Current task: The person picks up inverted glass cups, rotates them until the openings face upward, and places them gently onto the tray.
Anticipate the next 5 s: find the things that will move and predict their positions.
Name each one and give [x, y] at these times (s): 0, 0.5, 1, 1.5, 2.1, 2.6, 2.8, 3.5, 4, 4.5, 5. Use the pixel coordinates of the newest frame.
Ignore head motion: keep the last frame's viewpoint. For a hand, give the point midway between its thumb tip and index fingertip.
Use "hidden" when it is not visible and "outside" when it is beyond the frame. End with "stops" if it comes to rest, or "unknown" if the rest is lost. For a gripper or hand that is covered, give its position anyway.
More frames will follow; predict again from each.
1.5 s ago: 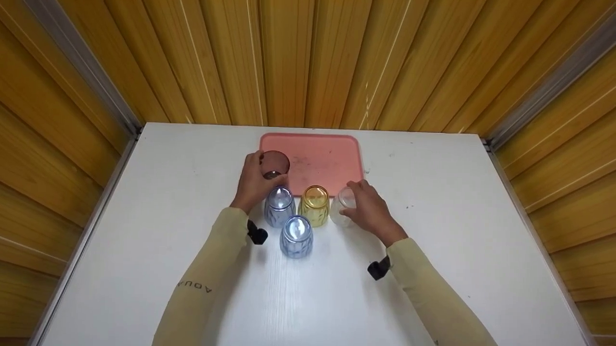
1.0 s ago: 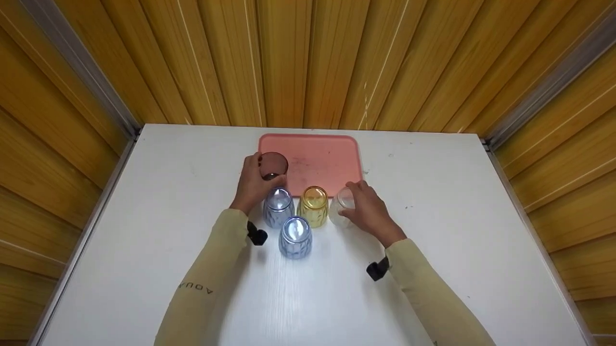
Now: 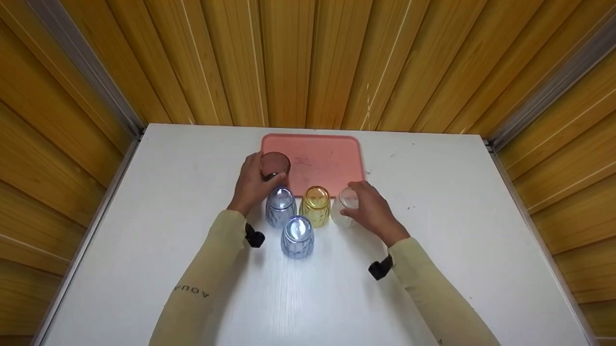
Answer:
clear glass cup: [345, 207] [345, 207] [349, 207] [352, 205] [354, 202] [355, 198] [354, 196] [355, 190] [354, 189] [352, 187] [349, 186]
left hand: [282, 165] [281, 166] [282, 166] [288, 167] [294, 169] [299, 171] [301, 173] [305, 177] [309, 181] [312, 183] [315, 184]
right hand: [350, 201] [350, 200] [356, 200] [359, 197] [363, 195] [363, 191] [363, 190] [364, 188] [363, 188] [361, 186] [357, 185]

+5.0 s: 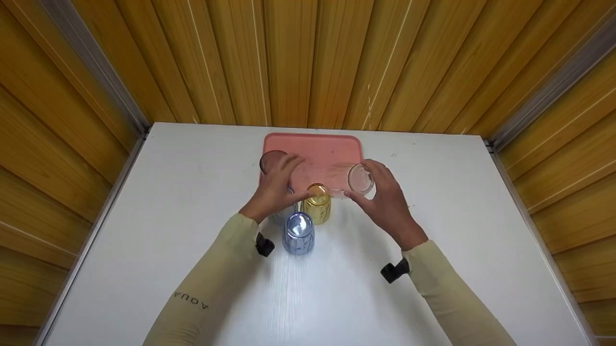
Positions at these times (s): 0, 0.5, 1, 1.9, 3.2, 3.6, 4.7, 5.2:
clear glass cup: [350, 181] [344, 182] [340, 182] [330, 184] [327, 186] stops
left hand: [316, 179] [319, 180] [321, 183] [324, 188] [325, 191] stops
right hand: [357, 179] [352, 180] [348, 181] [338, 184] [335, 187] [333, 189] stops

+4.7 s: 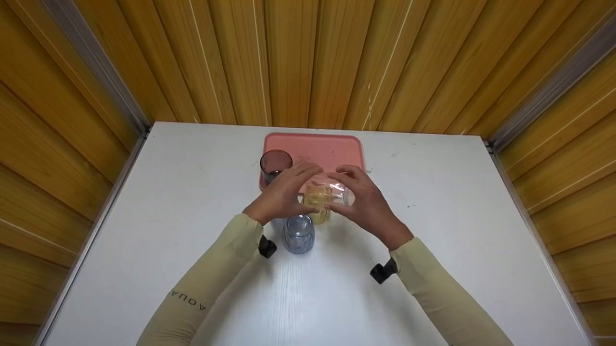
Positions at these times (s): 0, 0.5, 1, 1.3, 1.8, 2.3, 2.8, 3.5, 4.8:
left hand: [327, 194] [328, 193] [326, 180] [321, 172] [322, 173] [322, 174] [324, 174] [332, 181] [331, 195]

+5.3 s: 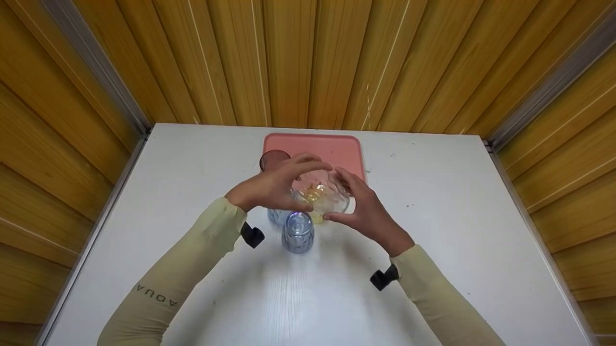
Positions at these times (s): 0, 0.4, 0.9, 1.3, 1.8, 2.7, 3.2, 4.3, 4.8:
clear glass cup: [321, 191] [316, 183] [309, 175] [303, 168] [296, 162] [290, 158] [285, 156] [281, 151] [278, 148]
left hand: [327, 194] [323, 186] [315, 177] [310, 170] [307, 164] [301, 160] [299, 160] [292, 151] [291, 148]
right hand: [334, 195] [336, 195] [332, 199] [328, 204] [319, 210] [310, 218] [304, 223] [297, 228] [299, 228]

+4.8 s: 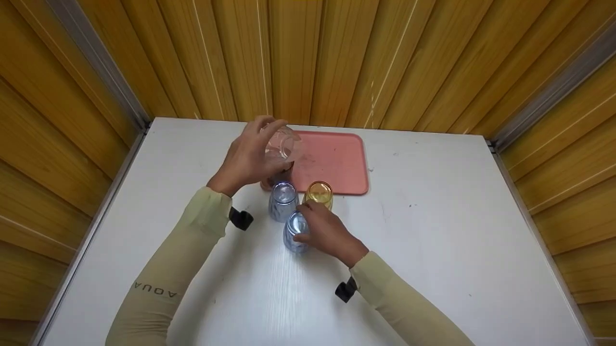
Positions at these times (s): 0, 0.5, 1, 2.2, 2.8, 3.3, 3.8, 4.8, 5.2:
clear glass cup: [282, 145] [283, 143] [282, 140] [282, 137] [282, 136] stops
left hand: [295, 146] [295, 141] [293, 139] [291, 136] [290, 135] [291, 135] [291, 135] stops

